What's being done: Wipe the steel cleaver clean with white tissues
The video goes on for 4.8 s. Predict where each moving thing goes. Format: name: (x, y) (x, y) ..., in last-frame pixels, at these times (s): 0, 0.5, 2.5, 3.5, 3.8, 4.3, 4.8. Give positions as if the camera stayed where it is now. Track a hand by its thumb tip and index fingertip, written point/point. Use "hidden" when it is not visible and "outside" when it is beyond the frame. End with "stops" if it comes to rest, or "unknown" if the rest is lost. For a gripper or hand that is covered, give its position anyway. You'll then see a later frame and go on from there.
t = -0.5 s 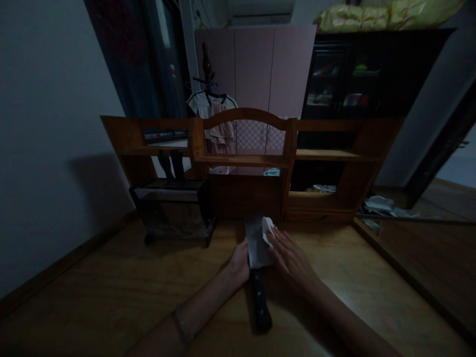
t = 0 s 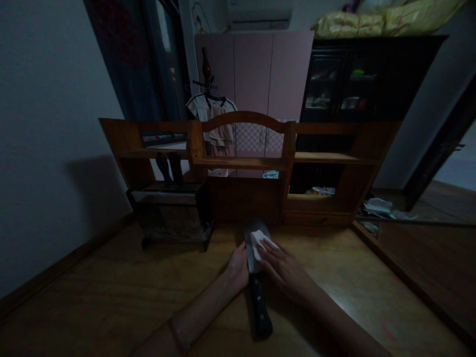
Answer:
white tissue: (260, 242) (251, 249) hidden (269, 237) (264, 240) (274, 238) (255, 244)
right hand: (263, 266)/(255, 246) (258, 275)/(250, 248) unknown

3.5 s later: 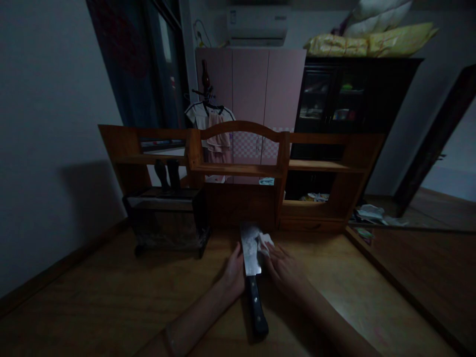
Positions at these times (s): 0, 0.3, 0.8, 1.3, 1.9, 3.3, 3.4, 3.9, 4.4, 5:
white tissue: (265, 243) (259, 247) (270, 244) (251, 250) (256, 243) (262, 246) (254, 250) (269, 249) (247, 257) (254, 245)
right hand: (267, 260)/(259, 249) (266, 261)/(256, 244) (271, 256)/(264, 246) (258, 274)/(246, 259) (265, 264)/(253, 248) (268, 263)/(258, 252) (263, 269)/(251, 256) (272, 260)/(269, 264) (256, 278)/(243, 265) (263, 269)/(251, 251)

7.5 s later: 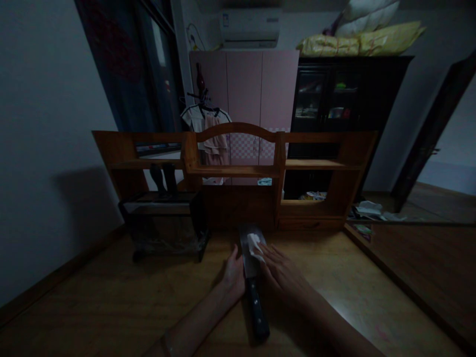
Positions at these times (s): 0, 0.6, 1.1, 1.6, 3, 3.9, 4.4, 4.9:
white tissue: (255, 245) (266, 249) (246, 256) (260, 252) (254, 246) (254, 247) (257, 250) (254, 246)
right hand: (264, 266)/(252, 252) (269, 261)/(264, 263) (258, 275)/(244, 260) (264, 265)/(257, 266) (263, 267)/(251, 253) (263, 268)/(250, 252) (262, 270)/(253, 259) (263, 267)/(251, 253)

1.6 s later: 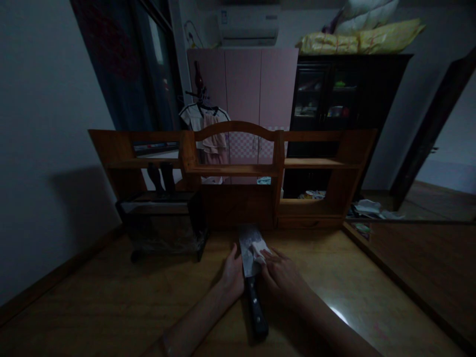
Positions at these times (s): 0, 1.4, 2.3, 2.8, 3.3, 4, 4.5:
white tissue: (259, 251) (253, 245) (253, 246) (256, 249) (253, 245) (273, 243) (247, 252)
right hand: (263, 264)/(256, 265) (262, 267)/(250, 252) (262, 267)/(249, 251) (261, 269)/(252, 258) (262, 267)/(250, 252) (274, 256)/(268, 249) (255, 276)/(243, 261)

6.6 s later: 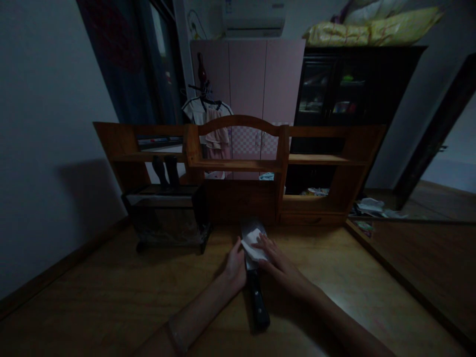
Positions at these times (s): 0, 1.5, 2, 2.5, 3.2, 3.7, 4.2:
right hand: (263, 261)/(255, 246) (260, 261)/(254, 241) (256, 268)/(249, 244) (252, 286)/(249, 247) (254, 279)/(249, 249) (257, 283)/(253, 246) (261, 273)/(259, 240)

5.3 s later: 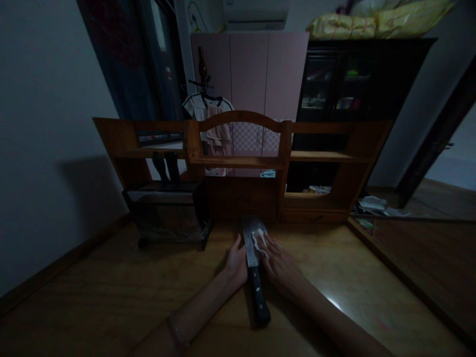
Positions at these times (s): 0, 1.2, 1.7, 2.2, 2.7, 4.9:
white tissue: (260, 242) (249, 249) (266, 243) (254, 252) (256, 244) (261, 253)
right hand: (263, 257)/(255, 238) (258, 265)/(248, 245) (267, 255)/(260, 242) (260, 264)/(249, 249) (263, 260)/(252, 245) (269, 263)/(262, 260)

